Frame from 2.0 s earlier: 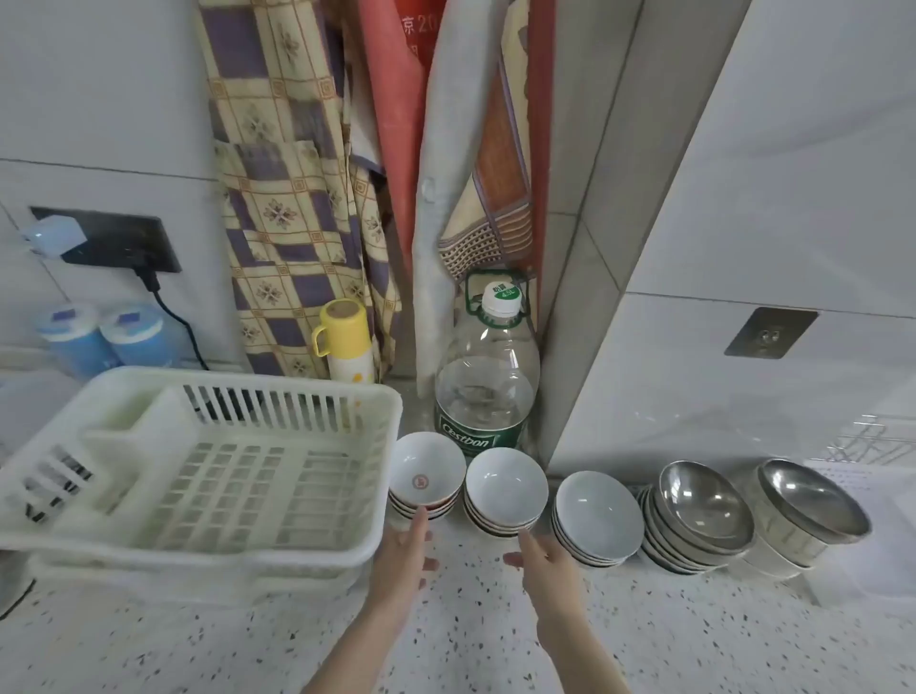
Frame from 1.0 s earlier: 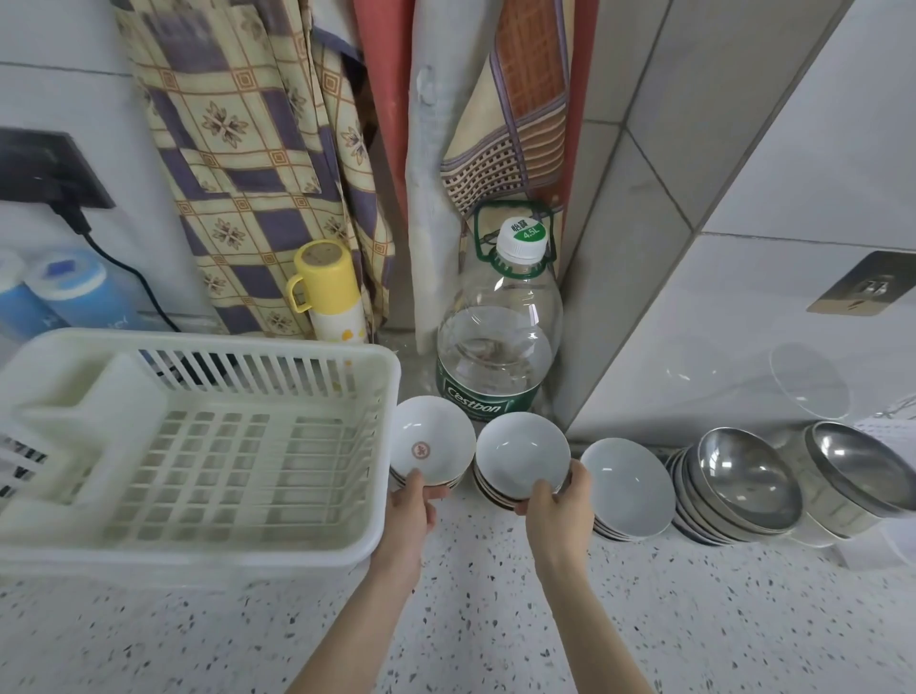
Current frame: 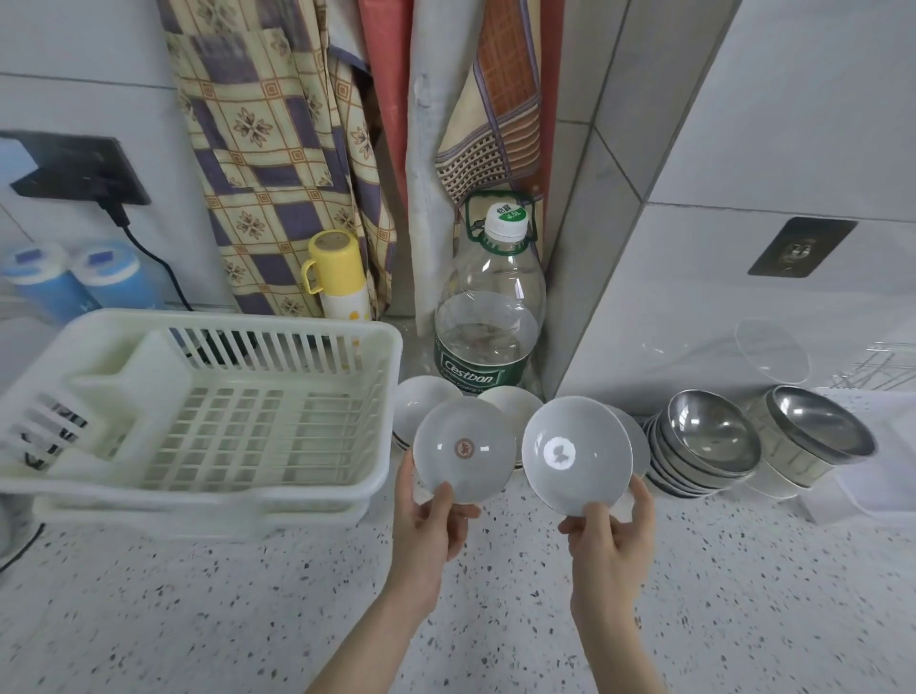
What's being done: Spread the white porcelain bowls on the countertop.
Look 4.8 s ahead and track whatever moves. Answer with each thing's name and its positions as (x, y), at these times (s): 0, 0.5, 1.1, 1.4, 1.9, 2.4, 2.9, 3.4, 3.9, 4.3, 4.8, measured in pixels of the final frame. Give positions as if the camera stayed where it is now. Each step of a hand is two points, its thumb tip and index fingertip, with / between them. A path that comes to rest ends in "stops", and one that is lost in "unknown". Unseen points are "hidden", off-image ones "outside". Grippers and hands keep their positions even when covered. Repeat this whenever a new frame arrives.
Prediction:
white porcelain bowl with red stamp: (464, 449) (421, 530) (422, 512) stops
white porcelain bowl: (577, 455) (539, 544) (520, 519) (517, 519) stops
left hand: (446, 478)/(423, 438) (403, 562)/(385, 518) (406, 543)/(386, 506) (410, 540)/(387, 502) (414, 536)/(389, 506) (418, 551)/(388, 519) (418, 560)/(389, 531) (400, 546)/(389, 525) (438, 434)/(403, 413) (424, 430)/(413, 416) (425, 436)/(423, 431)
right hand: (589, 510)/(615, 468) (564, 585)/(580, 546) (545, 557)/(558, 518) (538, 558)/(553, 521) (530, 562)/(549, 523) (527, 557)/(545, 523) (519, 556)/(545, 527) (562, 526)/(572, 511) (533, 446)/(524, 464) (522, 456)/(533, 438) (534, 452)/(547, 416)

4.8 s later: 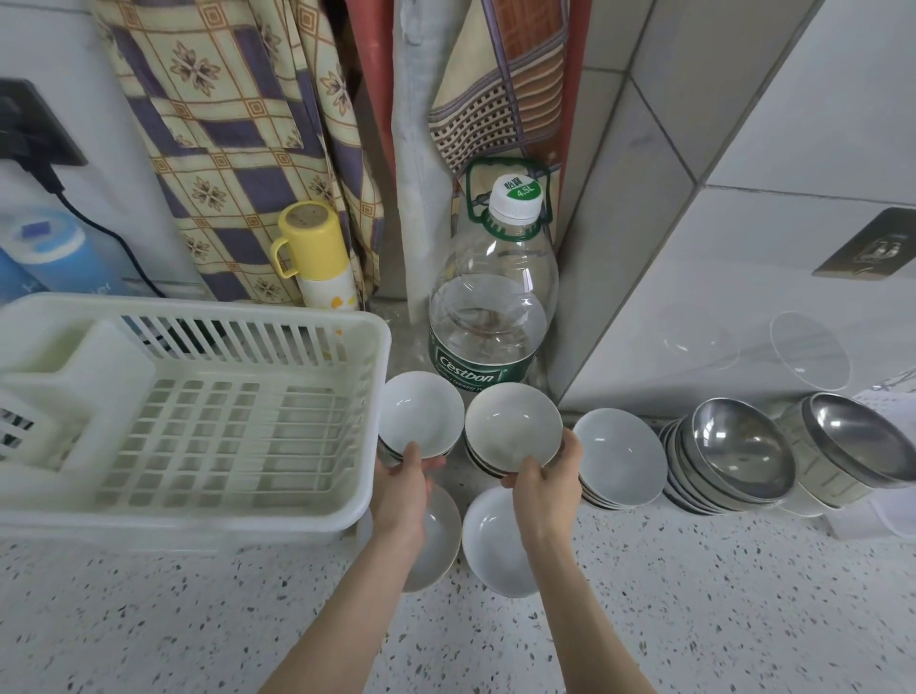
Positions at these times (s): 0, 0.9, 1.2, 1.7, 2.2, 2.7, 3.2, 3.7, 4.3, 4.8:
white porcelain bowl: (421, 415) (451, 552) (378, 678) (206, 684) (117, 636) (136, 604) (153, 599) (145, 608) (149, 606) (152, 604)
cream porcelain bowl: (514, 428) (582, 557) (537, 654) (396, 681) (278, 636) (280, 611) (280, 607) (276, 609) stops
left hand: (416, 443)/(414, 440) (442, 598)/(412, 545) outside/(324, 688) outside (93, 686)/(72, 627) (110, 655)/(92, 595) (127, 653)/(108, 594) (130, 653)/(103, 606) (121, 647)/(102, 596) (193, 653)/(206, 659)
right hand: (538, 467)/(554, 425) (607, 627)/(637, 564) outside/(596, 651) outside/(452, 668) outside/(334, 617) (299, 674)/(329, 599) (291, 668)/(328, 599) (274, 666)/(331, 598) (263, 664)/(336, 596) (402, 633)/(401, 619)

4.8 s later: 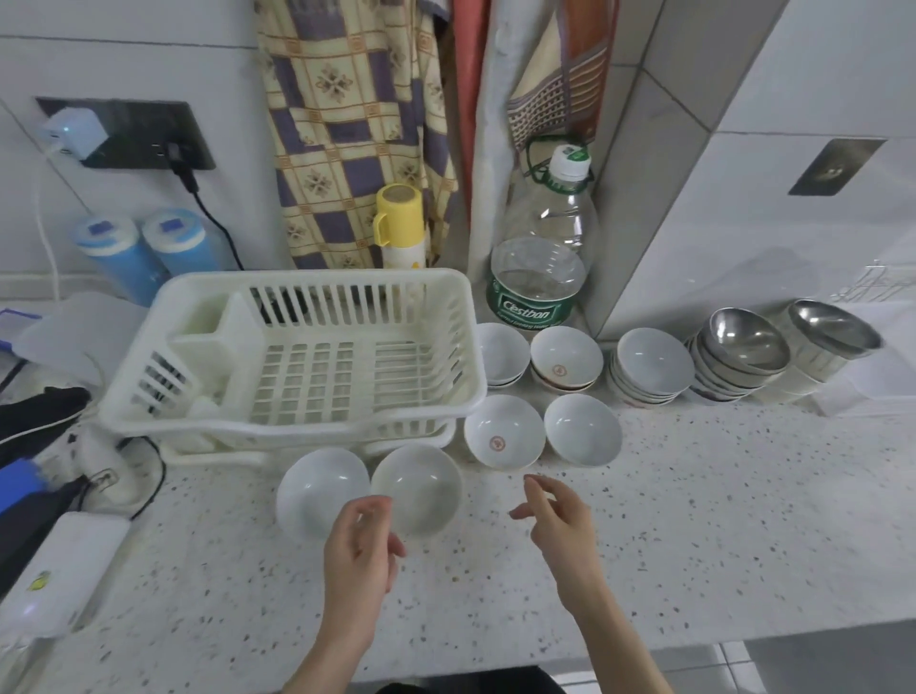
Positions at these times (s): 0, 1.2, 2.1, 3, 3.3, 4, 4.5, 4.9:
white porcelain bowl: (497, 352) (497, 352) (502, 347) (535, 360) (549, 410) (530, 537) (520, 524) (518, 521)
white porcelain bowl with red stamp: (565, 356) (565, 356) (569, 356) (627, 343) (640, 372) (635, 507) (614, 515) (609, 516)
left hand: (386, 501)/(397, 502) (494, 381)/(478, 368) (508, 382)/(496, 345) (548, 398)/(527, 358) (558, 449)/(540, 404) (518, 584)/(495, 521) (509, 570)/(494, 516) (511, 569)/(489, 511)
right hand: (528, 479)/(522, 475) (593, 376)/(593, 396) (582, 372)/(575, 379) (656, 369)/(643, 353) (655, 419)/(656, 415) (663, 551)/(646, 534) (645, 556)/(627, 540) (640, 553)/(623, 537)

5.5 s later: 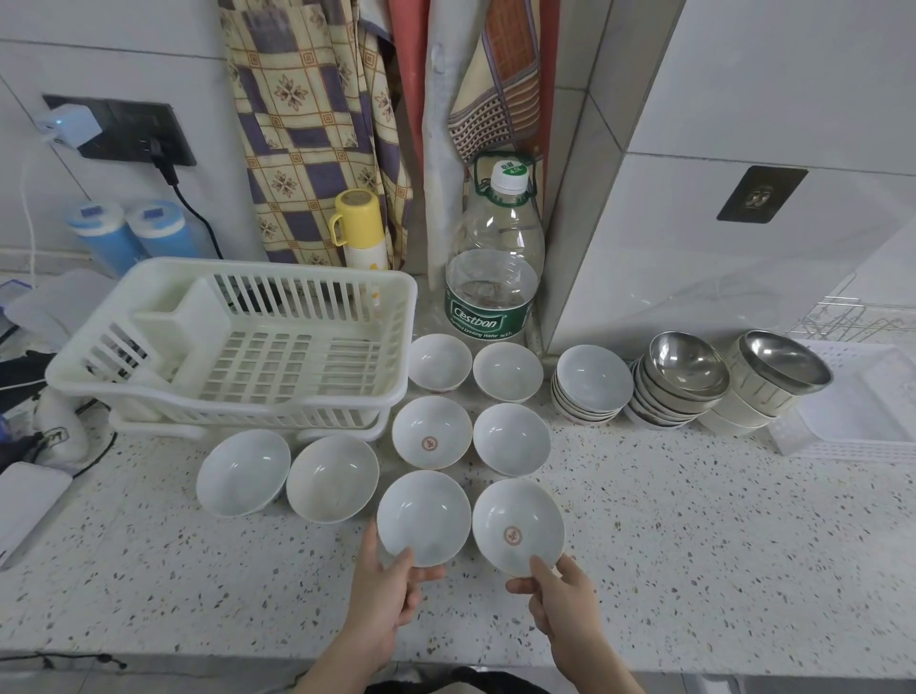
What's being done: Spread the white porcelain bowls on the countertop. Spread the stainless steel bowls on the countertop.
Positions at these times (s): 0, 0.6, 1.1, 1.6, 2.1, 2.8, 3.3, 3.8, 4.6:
white porcelain bowl with patterned outside: (594, 378) (594, 378) (594, 378) (594, 378) (593, 378) (563, 368) (519, 404) (497, 429) (509, 451)
white porcelain bowl: hidden hidden hidden hidden hidden (597, 382) (594, 381) (593, 384) (618, 480)
left hand: (406, 551)/(390, 506) (407, 546)/(382, 513) (442, 582)/(451, 599) (578, 393)/(542, 373) (570, 396)/(560, 367) (540, 400)/(542, 373) (503, 442)/(507, 415) (478, 465)/(471, 435) (488, 490)/(491, 456)
right hand: (536, 558)/(529, 549) (533, 549)/(527, 548) (600, 548)/(589, 551) (646, 467)/(635, 467) (649, 456)/(635, 455) (623, 405)/(615, 414) (608, 417)/(599, 413) (607, 403)/(616, 401) (644, 511)/(650, 481)

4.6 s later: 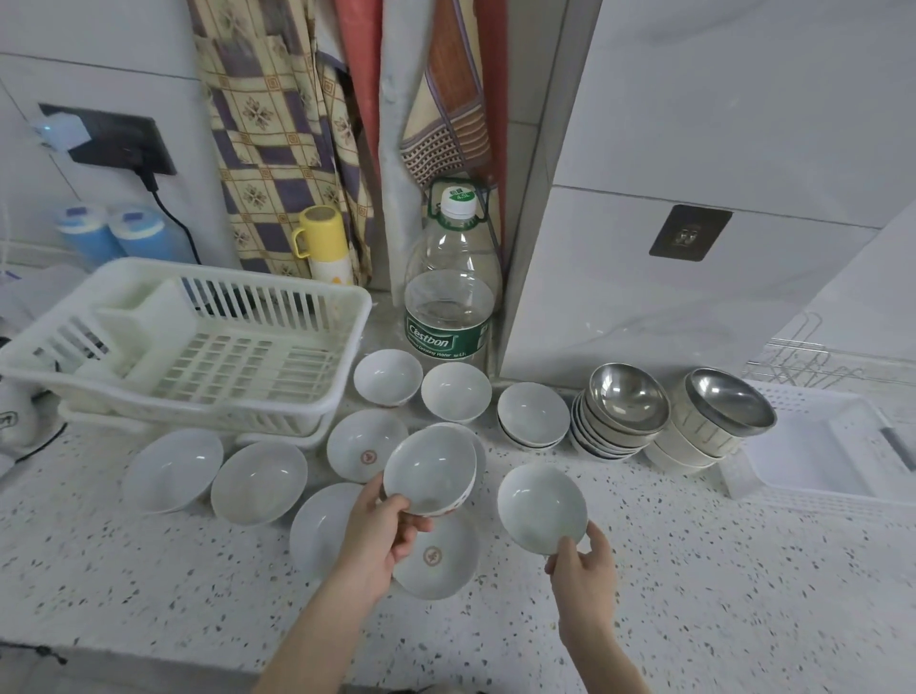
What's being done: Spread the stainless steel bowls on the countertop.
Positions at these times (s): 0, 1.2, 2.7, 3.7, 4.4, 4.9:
white porcelain bowl with patterned outside: (431, 469) (448, 517) (529, 580) stops
white porcelain bowl: (542, 508) (528, 487) stops
left hand: (405, 506)/(414, 473) (414, 546)/(414, 500) (533, 634)/(518, 539) (517, 461)/(497, 442) (509, 420)/(492, 394) (504, 421)/(513, 396)
right hand: (566, 543)/(579, 512) (531, 527)/(545, 505) (567, 605)/(555, 575) (641, 487)/(633, 491) (651, 418)/(660, 419) (667, 411)/(662, 402)

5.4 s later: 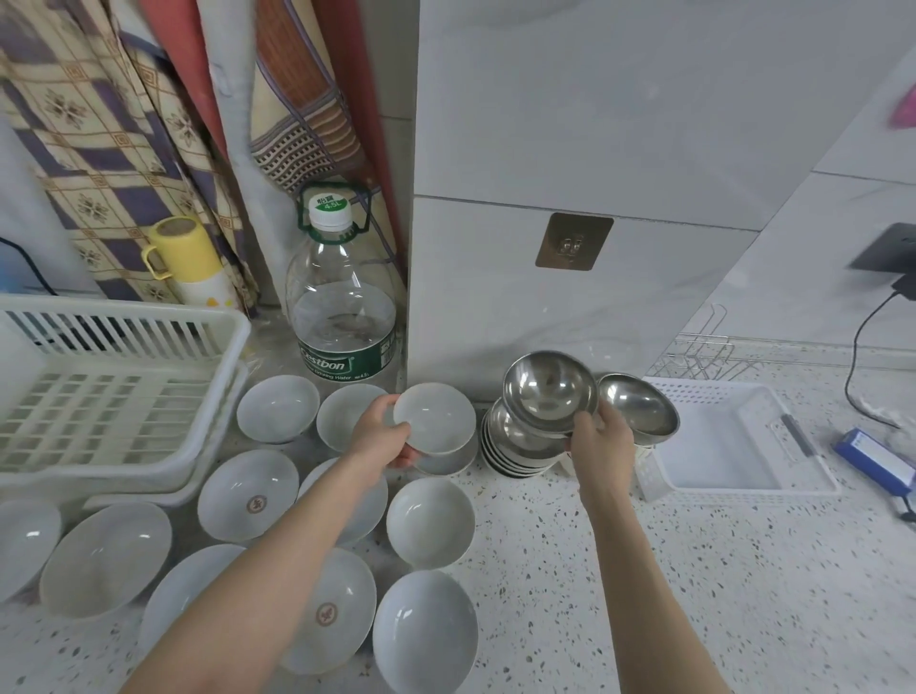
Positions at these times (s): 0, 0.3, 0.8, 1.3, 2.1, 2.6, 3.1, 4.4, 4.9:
white porcelain bowl: (434, 419) (416, 423) (409, 507) (425, 525) (527, 578) (542, 638) (537, 640) (529, 637) (529, 637)
stainless steel bowl: (550, 393) (580, 418) (542, 541) (526, 530) stops
left hand: (400, 433)/(403, 402) (379, 452)/(380, 408) (371, 545)/(376, 488) (386, 564)/(388, 507) (481, 609)/(484, 544) (499, 658)/(506, 591) outside/(483, 584) (522, 513)/(479, 481) (516, 437)/(501, 433)
right hand: (584, 420)/(578, 397) (605, 466)/(594, 440) (563, 583)/(583, 559) (548, 570)/(559, 538) (595, 560)/(568, 568) (590, 654)/(566, 623) (582, 654)/(556, 628) (593, 542)/(582, 539) (603, 513)/(592, 504)

